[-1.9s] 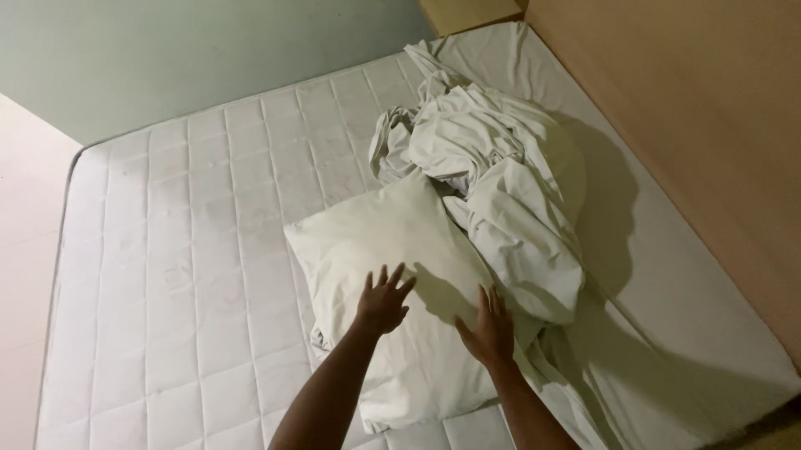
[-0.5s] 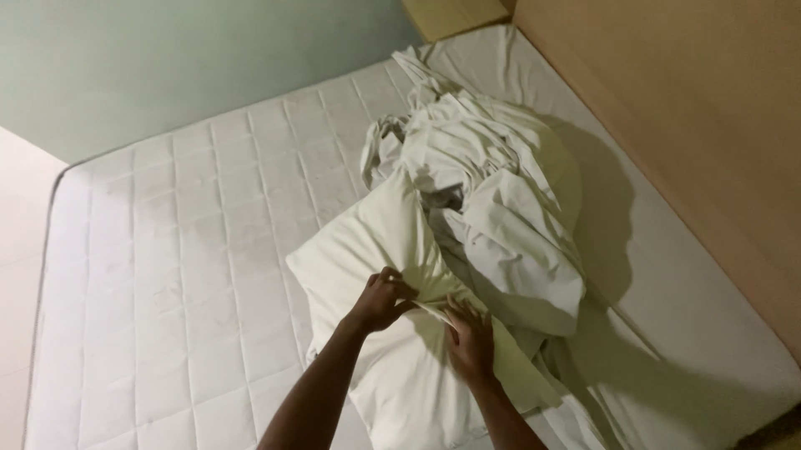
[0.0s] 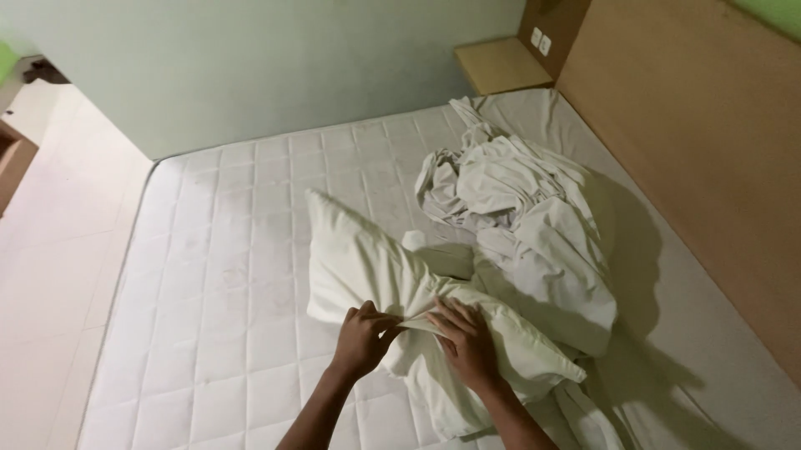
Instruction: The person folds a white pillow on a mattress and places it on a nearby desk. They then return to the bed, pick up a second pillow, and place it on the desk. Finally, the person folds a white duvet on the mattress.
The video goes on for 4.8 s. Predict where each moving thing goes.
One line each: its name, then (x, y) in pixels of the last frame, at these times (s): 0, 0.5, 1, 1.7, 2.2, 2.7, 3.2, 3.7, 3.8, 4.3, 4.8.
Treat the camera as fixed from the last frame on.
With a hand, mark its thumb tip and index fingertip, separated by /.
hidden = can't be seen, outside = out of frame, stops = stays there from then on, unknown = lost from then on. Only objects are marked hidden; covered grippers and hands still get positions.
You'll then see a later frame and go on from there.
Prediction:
white pillow: (419, 319) (294, 410) (219, 438) (259, 439) outside outside (271, 446) (266, 449) (268, 449) outside outside
left hand: (402, 330)/(402, 322) (266, 390)/(267, 374) (183, 438)/(183, 423) (234, 423)/(224, 393) (232, 449)/(210, 416) outside/(242, 419) (266, 447)/(263, 419) outside/(256, 418) outside/(259, 419) outside/(264, 418) outside/(265, 421)
right hand: (441, 336)/(429, 312) (316, 378)/(297, 359) (239, 408)/(216, 394) outside/(284, 445) outside/(265, 445) outside/(262, 415) outside/(270, 414) outside/(266, 419) outside/(271, 419) outside/(261, 403) outside/(267, 417)

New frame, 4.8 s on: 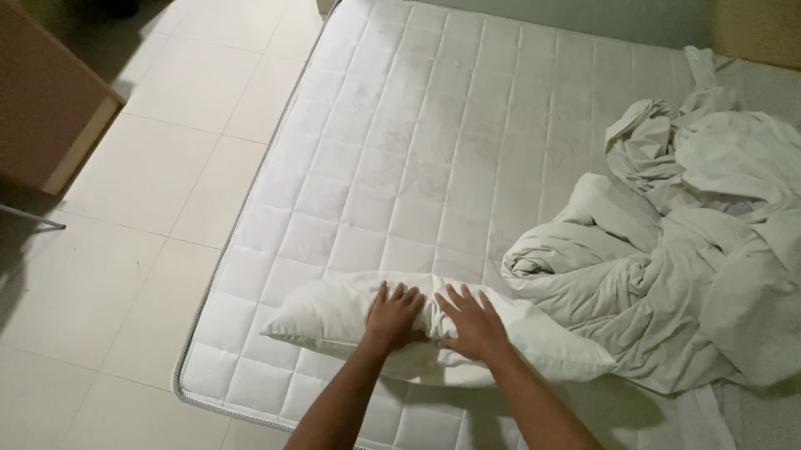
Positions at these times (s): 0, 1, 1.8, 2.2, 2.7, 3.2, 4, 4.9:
white pillow: (433, 328) (436, 326) (436, 327) (434, 327) (410, 344) (315, 379) (42, 421) outside
left hand: (425, 341)/(421, 294) (422, 321)/(428, 301) (428, 330)/(428, 296) (420, 318)/(424, 308) (390, 324)/(393, 310) (282, 359)/(283, 341) outside outside
right hand: (439, 348)/(437, 293) (439, 334)/(430, 296) (449, 331)/(438, 293) (453, 325)/(439, 294) (426, 321)/(413, 295) (327, 342)/(302, 315) (44, 382)/outside outside

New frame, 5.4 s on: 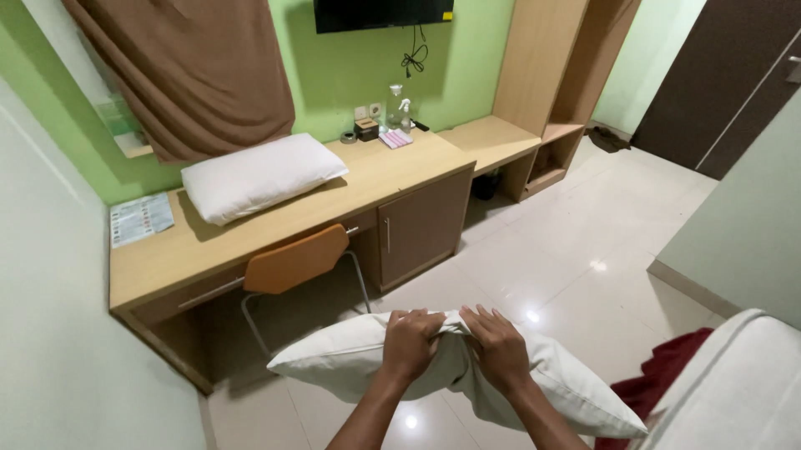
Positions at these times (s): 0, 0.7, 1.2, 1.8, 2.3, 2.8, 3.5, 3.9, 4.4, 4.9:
white pillow: (453, 360) (431, 152) (456, 95) (426, 51) (437, 29) (445, 43) (428, 51) (419, 66) (417, 69) (405, 72)
left hand: (440, 330)/(446, 319) (428, 213)/(430, 209) (425, 177)/(426, 173) (396, 140)/(396, 133) (393, 113)/(390, 112) (398, 133)/(383, 121) (389, 146)/(370, 137) (379, 155)/(362, 148) (377, 161)/(358, 155) (383, 174)/(367, 160)
right hand: (466, 336)/(462, 310) (461, 237)/(465, 200) (459, 193)/(452, 169) (424, 145)/(416, 130) (413, 115)/(406, 105) (404, 133)/(395, 120) (393, 152)/(379, 133) (384, 158)/(373, 141) (393, 169)/(379, 148) (384, 181)/(375, 157)

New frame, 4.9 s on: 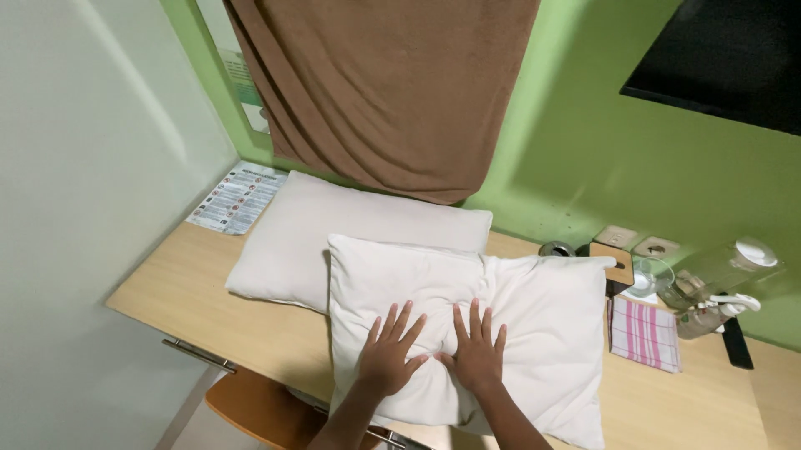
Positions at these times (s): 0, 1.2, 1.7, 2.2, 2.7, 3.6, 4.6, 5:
white pillow: (466, 337) (361, 375) (361, 375) (361, 375) (361, 375) hidden hidden hidden
left hand: (426, 358)/(422, 314) (432, 356)/(421, 315) (465, 411)/(470, 365) outside outside outside unknown
right hand: (434, 357)/(458, 305) (456, 385)/(475, 346) outside/(547, 419) outside unknown

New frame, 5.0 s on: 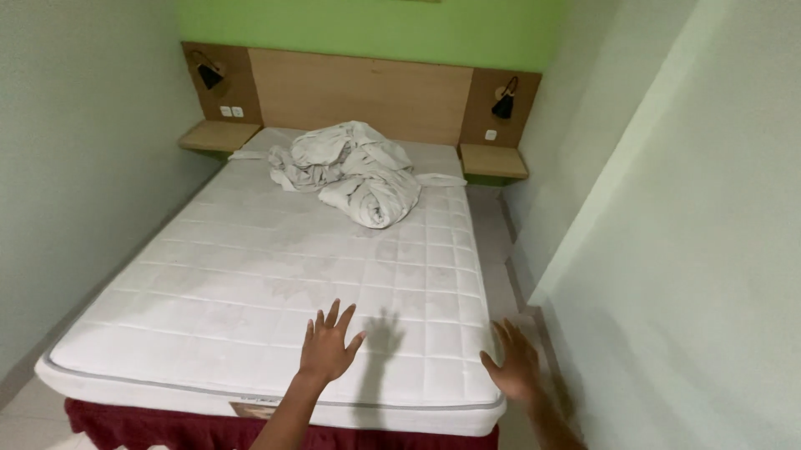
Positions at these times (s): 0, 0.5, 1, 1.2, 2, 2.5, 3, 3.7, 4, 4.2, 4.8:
left hand: (363, 334)/(351, 305) (428, 286)/(415, 263) (438, 234)/(426, 217) (436, 224)/(424, 208) (468, 187)/(453, 175) (479, 170)/(463, 161) (466, 153)/(452, 144) (451, 128)/(438, 121) (445, 120)/(433, 114) (442, 119)/(429, 114) (408, 118)/(395, 113)
right hand: (482, 354)/(498, 321) (545, 315)/(555, 285) (554, 267)/(561, 243) (549, 252)/(553, 232) (542, 188)/(540, 172) (533, 169)/(529, 154) (513, 154)/(510, 141) (482, 127)/(480, 115) (470, 119)/(466, 109) (466, 118)/(461, 109) (434, 112)/(429, 103)

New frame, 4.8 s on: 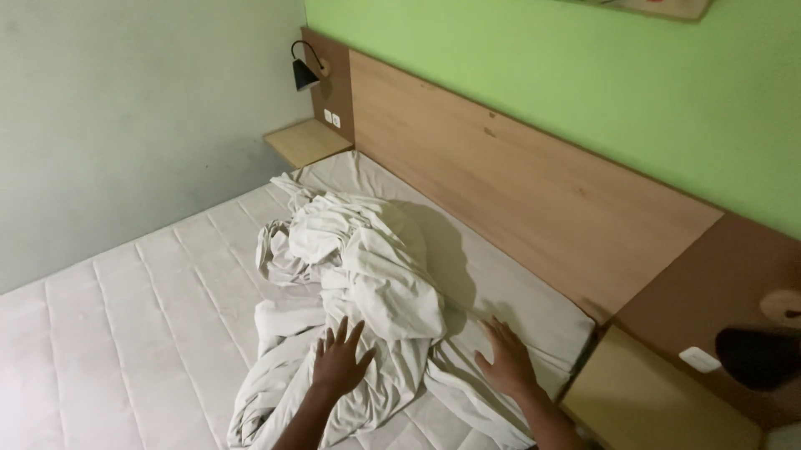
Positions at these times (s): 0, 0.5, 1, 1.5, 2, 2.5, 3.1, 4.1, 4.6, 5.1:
crumpled white duvet: (350, 300) (350, 300) (350, 300) (350, 300) (350, 300) (350, 300) (350, 300) (350, 300) (350, 300) (367, 264)
left hand: (375, 351)/(362, 319) (358, 326)/(343, 301) (368, 305)/(352, 287) (370, 307)/(351, 294) (361, 340)/(332, 329) (342, 349)/(306, 334) (342, 352)/(303, 330) (364, 348)/(337, 339) (375, 358)/(345, 344) (367, 352)/(348, 345)
right hand: (477, 352)/(483, 319) (449, 311)/(451, 283) (432, 283)/(429, 260) (399, 274)/(388, 251) (372, 311)/(349, 293) (365, 324)/(345, 299) (364, 323)/(346, 298) (376, 336)/(336, 328) (367, 341)/(337, 329) (369, 343)/(343, 336)

